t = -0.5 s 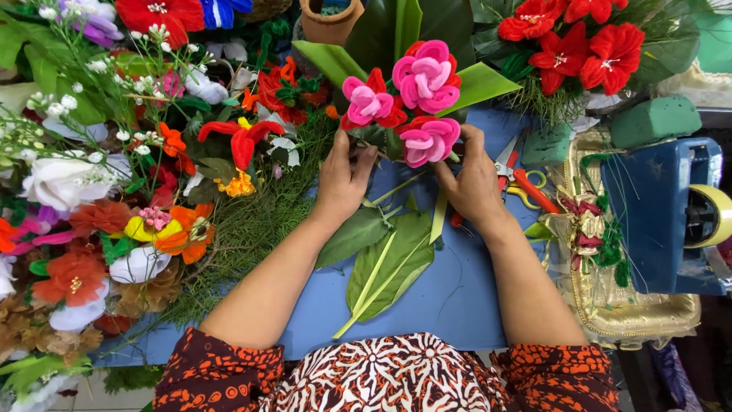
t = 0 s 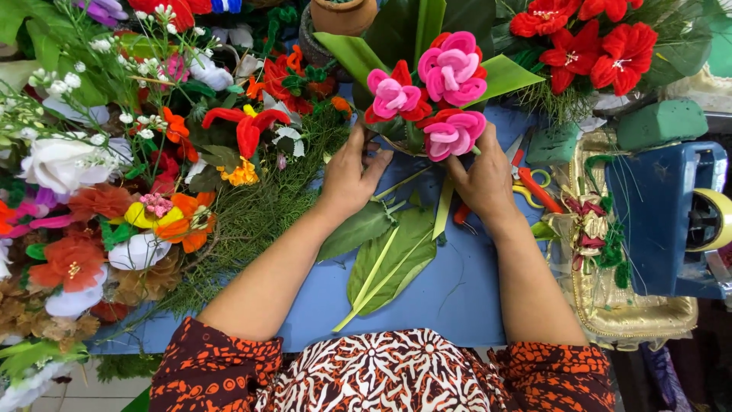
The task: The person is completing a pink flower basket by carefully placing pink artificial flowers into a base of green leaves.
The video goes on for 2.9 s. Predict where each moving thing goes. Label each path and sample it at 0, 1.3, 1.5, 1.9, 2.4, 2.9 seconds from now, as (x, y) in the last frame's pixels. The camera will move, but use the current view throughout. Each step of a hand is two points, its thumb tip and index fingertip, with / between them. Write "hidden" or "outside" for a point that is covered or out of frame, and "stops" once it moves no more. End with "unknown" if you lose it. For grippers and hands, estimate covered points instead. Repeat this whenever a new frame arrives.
red pipe-cleaner flower with yellow center: (247, 124) (241, 88) (199, 43) hidden hidden hidden
left hand: (388, 153)/(365, 113) (248, 148)/(233, 139) (218, 111)/(204, 103) unknown

